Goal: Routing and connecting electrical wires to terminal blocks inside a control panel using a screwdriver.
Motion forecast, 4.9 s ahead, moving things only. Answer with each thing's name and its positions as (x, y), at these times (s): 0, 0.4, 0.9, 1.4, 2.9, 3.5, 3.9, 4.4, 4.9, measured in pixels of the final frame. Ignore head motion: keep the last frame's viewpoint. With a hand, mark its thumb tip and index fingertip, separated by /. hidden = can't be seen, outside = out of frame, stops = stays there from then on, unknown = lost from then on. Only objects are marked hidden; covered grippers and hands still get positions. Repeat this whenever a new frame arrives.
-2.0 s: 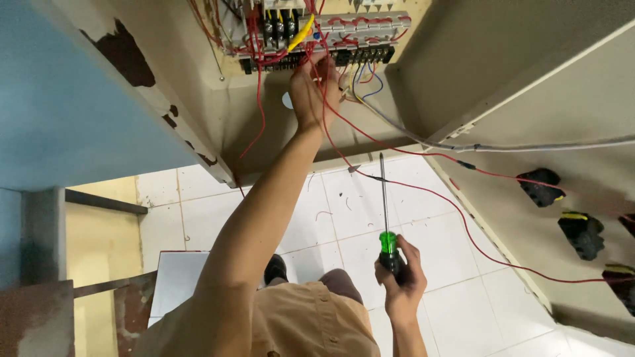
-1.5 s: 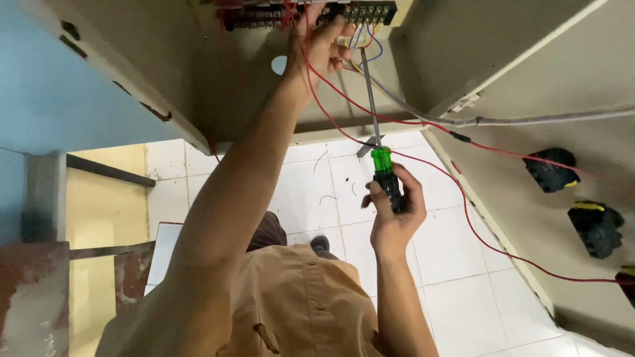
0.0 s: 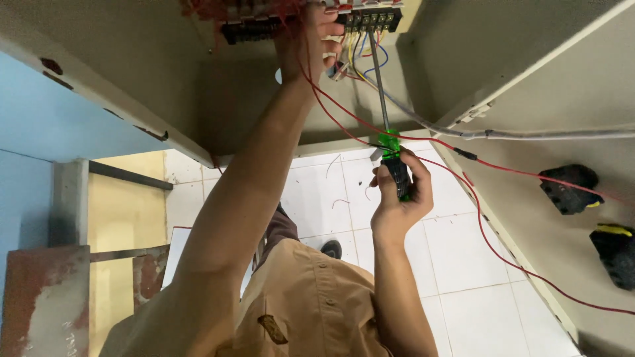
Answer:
green-handled screwdriver: (388, 135) (389, 136) (397, 150) (395, 147) (380, 121) (379, 119) (377, 119) stops
red wire: outside outside (343, 18) (348, 20) (360, 11) (359, 6) (358, 6) (364, 3) (370, 2)
left hand: (325, 11)/(337, 19) (343, 41)/(352, 38) (340, 20)/(344, 9) (345, 47)/(340, 61) (336, 31)/(329, 41) (334, 28)/(346, 20) (335, 34)/(348, 25) (347, 28)/(347, 32) (358, 38)/(365, 31)
right hand: (386, 169)/(401, 158) (387, 171)/(403, 160) (394, 186)/(409, 176) (392, 185)/(405, 176) (378, 154)/(391, 141) (378, 156)/(391, 140) (381, 152)/(394, 142) (388, 148)/(390, 149) (381, 157)/(400, 139)

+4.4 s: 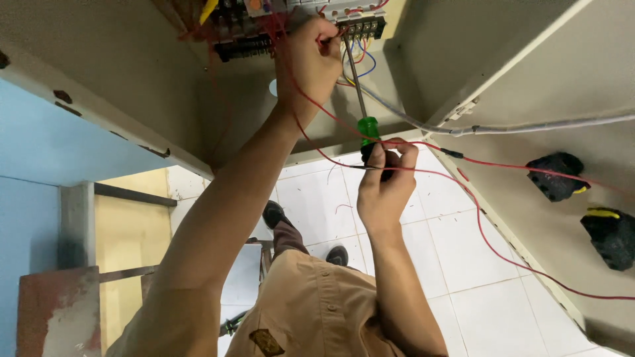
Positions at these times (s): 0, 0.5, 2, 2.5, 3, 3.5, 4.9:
green-handled screwdriver: (366, 120) (364, 120) (370, 143) (372, 172) (387, 182) (387, 186) (384, 198)
red wire: (344, 14) (349, 14) outside (389, 18) (390, 13) (348, 57) (335, 91)
left hand: (333, 38)/(333, 41) (344, 46)/(351, 39) (346, 15)/(351, 16) (370, 73)/(379, 64) (367, 70)/(378, 71) (314, 133)/(333, 115) (310, 141)/(313, 146)
right hand: (380, 149)/(383, 150) (375, 159)/(392, 139) (368, 178)/(391, 166) (372, 204)/(392, 198) (389, 216)/(403, 207) (388, 218)/(401, 213) (388, 228)/(400, 220)

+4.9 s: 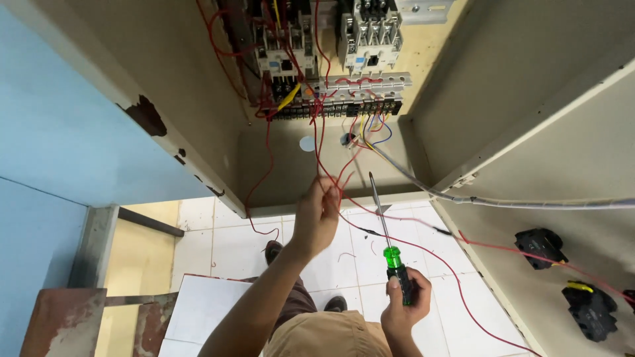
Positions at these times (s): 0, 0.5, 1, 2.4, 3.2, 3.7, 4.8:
green-handled screwdriver: (391, 250) (386, 249) (388, 251) (394, 256) (404, 269) (399, 268) (390, 279)
red wire: (355, 153) (362, 184) (302, 201) (386, 218) (335, 207) (347, 199) (370, 158)
left hand: (329, 192)/(332, 196) (322, 259)/(336, 257) (276, 309)/(284, 302) (434, 313)/(415, 312) (315, 270)/(322, 291) (353, 274)/(341, 264) (346, 98)/(357, 108)
right hand: (394, 279)/(405, 273) (391, 279)/(401, 273) (394, 283)/(403, 276) (400, 284)/(405, 272) (405, 306)/(411, 279) (385, 304)/(408, 272) (373, 309)/(387, 284)

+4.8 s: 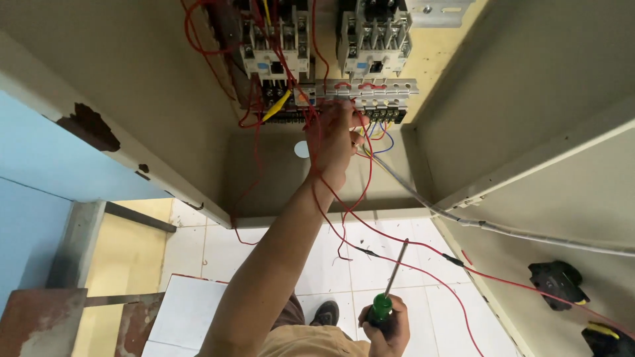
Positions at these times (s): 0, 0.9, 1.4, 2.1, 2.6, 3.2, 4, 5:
green-handled screwdriver: (384, 297) (387, 296) (388, 300) (379, 298) (392, 305) stops
red wire: (370, 169) (386, 154) (412, 125) (409, 121) (394, 108) (405, 100) (403, 96) (412, 92)
left hand: (347, 103)/(358, 114) (354, 90)/(351, 92) (359, 87)/(355, 98) (382, 81)/(386, 97) (402, 122)/(404, 119) (426, 89)/(431, 106) (417, 104)/(416, 115) (369, 113)/(372, 109)
right hand: (365, 326)/(380, 302) (371, 326)/(386, 300) (372, 330)/(387, 305) (363, 324)/(373, 304) (374, 329)/(386, 309) stops

